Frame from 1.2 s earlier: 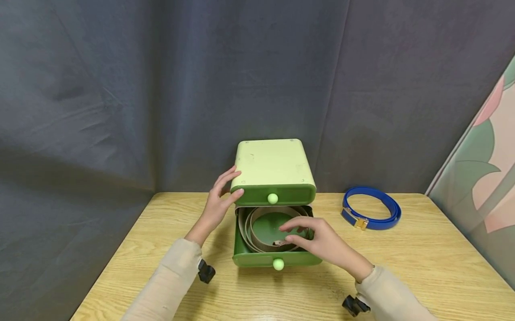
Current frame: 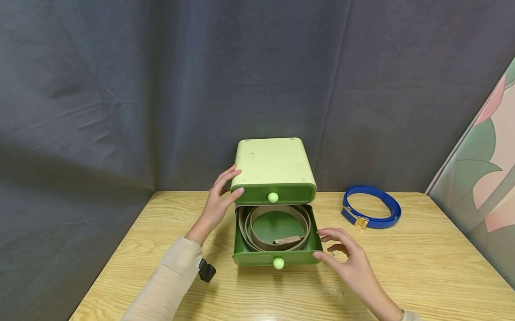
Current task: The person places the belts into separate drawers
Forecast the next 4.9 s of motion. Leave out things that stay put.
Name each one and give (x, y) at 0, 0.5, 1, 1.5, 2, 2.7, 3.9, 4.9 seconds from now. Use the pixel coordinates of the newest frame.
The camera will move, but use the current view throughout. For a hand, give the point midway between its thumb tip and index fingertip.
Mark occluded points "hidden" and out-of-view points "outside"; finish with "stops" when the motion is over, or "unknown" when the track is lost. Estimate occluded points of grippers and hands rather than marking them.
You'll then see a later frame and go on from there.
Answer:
green drawer with round knob: (278, 240) (278, 240) (277, 239) (274, 232) (274, 224) (274, 217) stops
left hand: (247, 180) (247, 180) (247, 180) (247, 180) (247, 180) (247, 180) (242, 198) (246, 205)
right hand: (323, 242) (321, 243) (319, 242) (315, 228) (314, 215) (312, 208) (316, 215) (290, 231)

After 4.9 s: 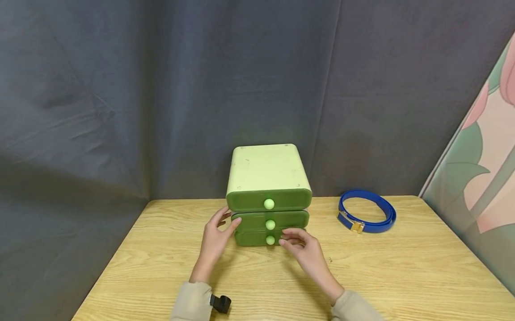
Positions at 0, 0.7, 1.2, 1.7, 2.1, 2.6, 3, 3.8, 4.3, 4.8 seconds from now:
green drawer with round knob: (270, 238) (270, 238) (269, 237) (270, 237) (270, 238) (271, 243) (273, 250) (272, 258) stops
right hand: (287, 237) (277, 239) (274, 238) (278, 238) (277, 239) (276, 250) (279, 263) (278, 284) (280, 286) (294, 279)

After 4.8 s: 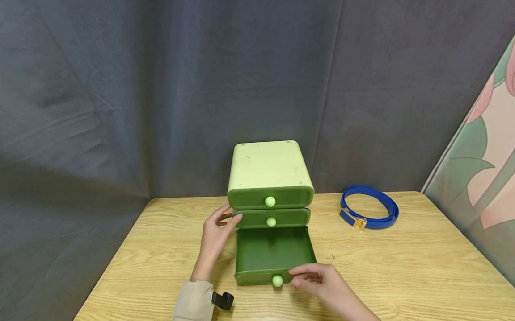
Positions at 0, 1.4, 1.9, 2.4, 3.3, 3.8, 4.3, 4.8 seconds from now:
blue belt with gold buckle: (369, 208) (369, 208) (369, 208) (369, 207) (370, 208) (371, 211) (367, 215) (358, 224)
right hand: (296, 277) (365, 216) (364, 212) (362, 219) (364, 219) (372, 218) (374, 223) (367, 238)

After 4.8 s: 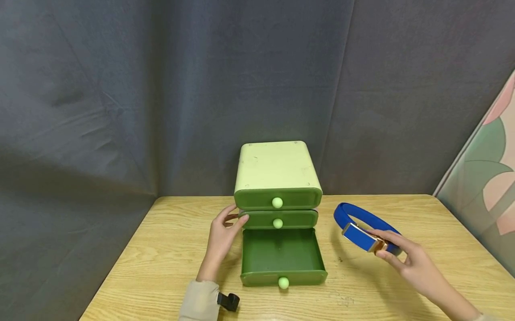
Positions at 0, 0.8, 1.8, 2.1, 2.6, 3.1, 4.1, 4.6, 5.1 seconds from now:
blue belt with gold buckle: (368, 228) (342, 253) (290, 259) (284, 257) (283, 252) stops
right hand: (376, 242) (358, 270) (306, 275) (297, 272) (293, 264) (291, 255) (292, 263) (292, 263) (301, 247)

